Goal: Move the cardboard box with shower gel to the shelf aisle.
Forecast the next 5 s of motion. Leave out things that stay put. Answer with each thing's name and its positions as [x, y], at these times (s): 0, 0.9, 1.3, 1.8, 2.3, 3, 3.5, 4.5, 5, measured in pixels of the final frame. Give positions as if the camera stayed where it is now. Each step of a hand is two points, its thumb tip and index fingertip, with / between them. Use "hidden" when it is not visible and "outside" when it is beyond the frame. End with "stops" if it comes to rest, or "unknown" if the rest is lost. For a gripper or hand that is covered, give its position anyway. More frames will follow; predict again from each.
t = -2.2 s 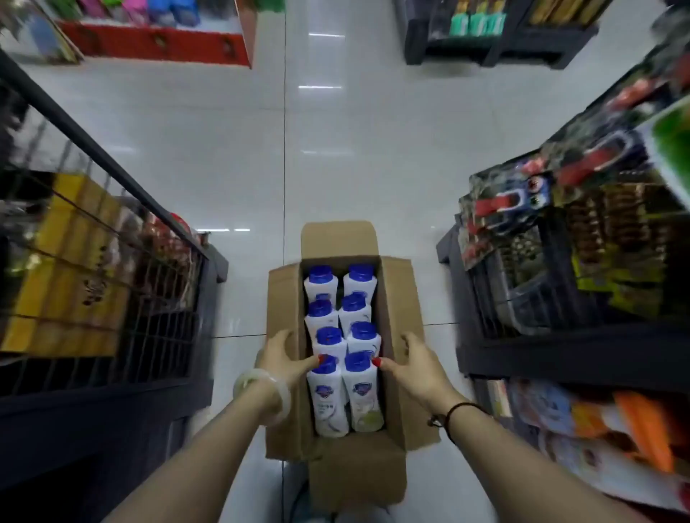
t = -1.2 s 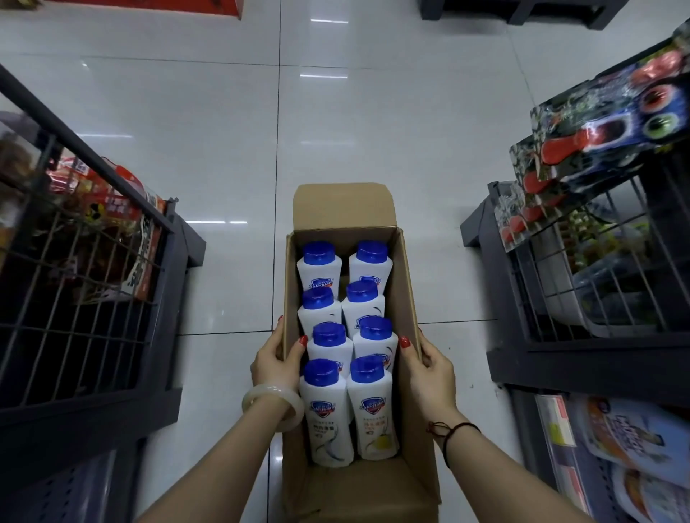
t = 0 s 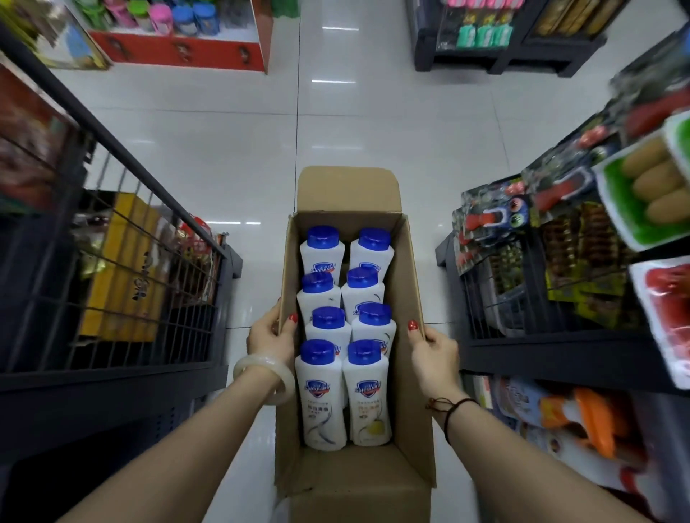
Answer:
open cardboard box: [350, 345] outside outside outside outside outside outside outside outside
left hand: [292, 315]/[292, 298] outside outside outside outside outside outside outside outside
right hand: [412, 322]/[405, 335] outside outside outside outside outside outside outside outside

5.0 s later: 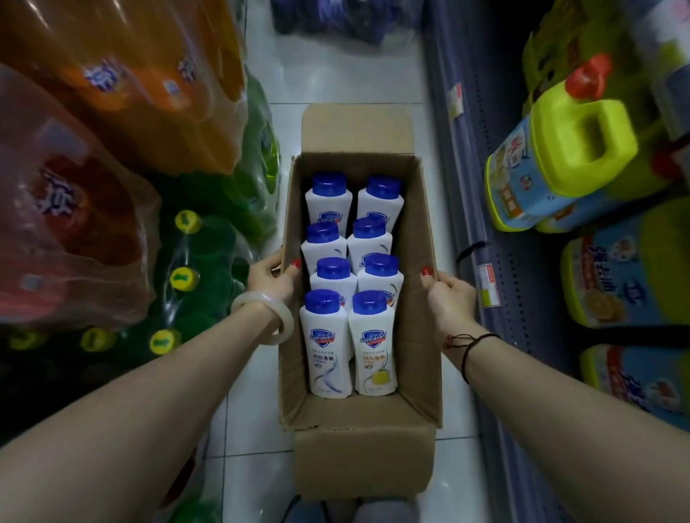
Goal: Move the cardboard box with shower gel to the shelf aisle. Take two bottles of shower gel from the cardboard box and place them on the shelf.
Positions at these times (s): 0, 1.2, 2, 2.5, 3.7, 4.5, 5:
left hand: [296, 262]/[291, 248] [352, 290]/[322, 258] [351, 308]/[331, 293] [354, 327]/[333, 301] unknown
right hand: [422, 269]/[420, 271] [359, 289]/[379, 266] [368, 306]/[383, 290] [364, 313]/[376, 296] unknown

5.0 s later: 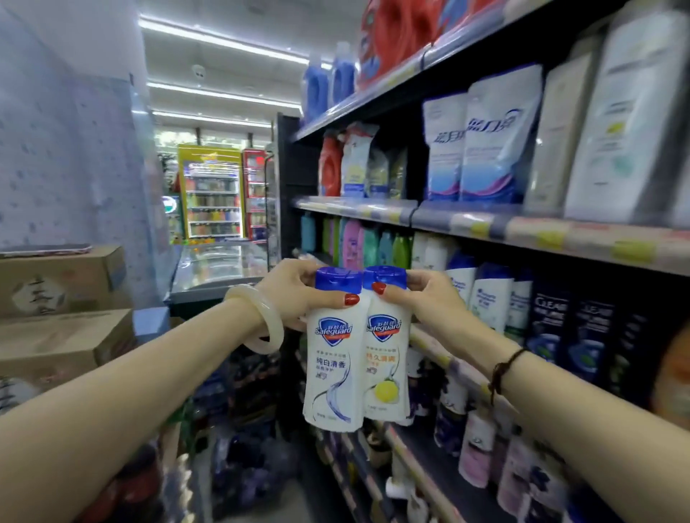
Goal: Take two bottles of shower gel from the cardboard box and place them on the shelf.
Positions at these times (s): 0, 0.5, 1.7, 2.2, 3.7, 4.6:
white Safeguard bottle with blue swirl label: [335, 350] [539, 372] outside outside outside outside
white Safeguard bottle with lemon label: [385, 345] [636, 390] hidden outside outside outside
left hand: [354, 298]/[347, 286] [583, 314]/[568, 282] outside outside outside outside
right hand: [375, 290]/[373, 282] [619, 291]/[618, 281] unknown

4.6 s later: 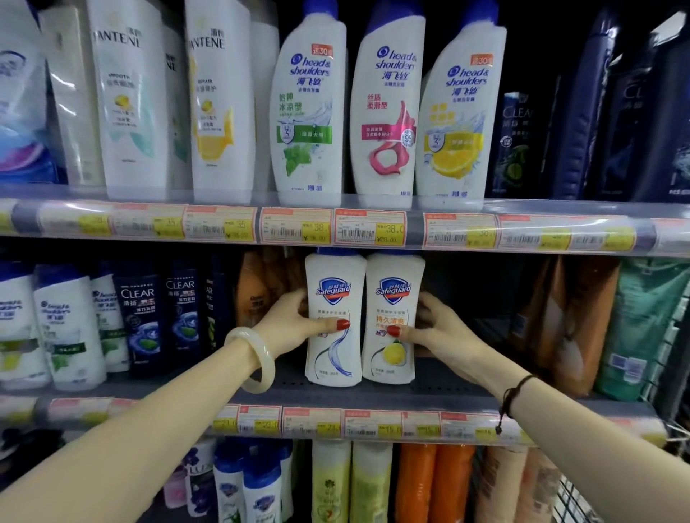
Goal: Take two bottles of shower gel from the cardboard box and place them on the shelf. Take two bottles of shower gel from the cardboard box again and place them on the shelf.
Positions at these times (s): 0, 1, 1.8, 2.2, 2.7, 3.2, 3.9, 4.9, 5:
white Safeguard bottle with blue swirl label: [334, 317] [300, 320] stops
white Safeguard bottle with lemon label: [391, 317] [372, 303] hidden hidden hidden hidden hidden hidden hidden
left hand: [344, 325]/[338, 297] [287, 353]/[281, 339] outside outside outside outside outside outside outside
right hand: [390, 332]/[396, 301] [378, 368]/[384, 352] [19, 461]/[23, 425] outside outside outside outside outside outside

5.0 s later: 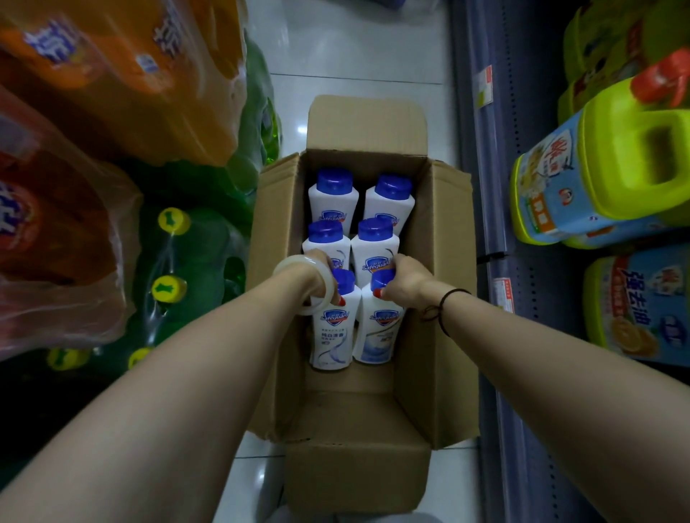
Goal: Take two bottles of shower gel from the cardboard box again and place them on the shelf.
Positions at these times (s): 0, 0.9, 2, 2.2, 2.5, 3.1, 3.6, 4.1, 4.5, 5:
white Safeguard bottle with blue swirl label: [335, 320] [332, 301] hidden hidden hidden hidden hidden hidden hidden hidden
left hand: [345, 302]/[328, 270] [348, 291]/[331, 245] unknown
right hand: [374, 292]/[383, 269] [378, 286]/[399, 265] unknown

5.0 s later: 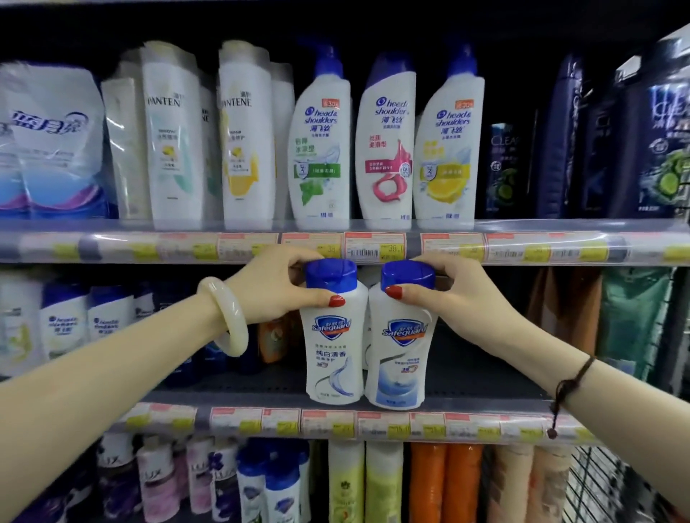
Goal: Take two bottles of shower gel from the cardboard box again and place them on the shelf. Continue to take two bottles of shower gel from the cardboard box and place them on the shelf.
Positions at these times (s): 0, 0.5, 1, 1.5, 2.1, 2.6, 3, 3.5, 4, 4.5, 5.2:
white Safeguard bottle with blue swirl label: [333, 331] [331, 334] [332, 347] [334, 349] [330, 332] [330, 331] [328, 326] [329, 327] [321, 320] hidden hidden
white Safeguard bottle with blue water-drop label: [400, 335] [401, 338] [403, 347] [397, 356] [385, 331] [386, 332] [382, 326] [381, 326] [375, 320] hidden hidden
left hand: [342, 300]/[343, 277] [338, 337]/[332, 298] [339, 342]/[337, 319] [339, 333]/[340, 321] [334, 326]/[333, 308] [333, 352]/[332, 322] [330, 345]/[328, 319] [321, 359]/[317, 340] [186, 416]/[196, 392] outside outside
right hand: [389, 287]/[389, 273] [393, 321]/[403, 292] [398, 341]/[399, 313] [394, 331]/[394, 324] [383, 309]/[386, 287] [383, 346]/[386, 317] [378, 340]/[382, 313] [385, 356]/[401, 362] [242, 405]/[254, 382] outside/[25, 496] outside

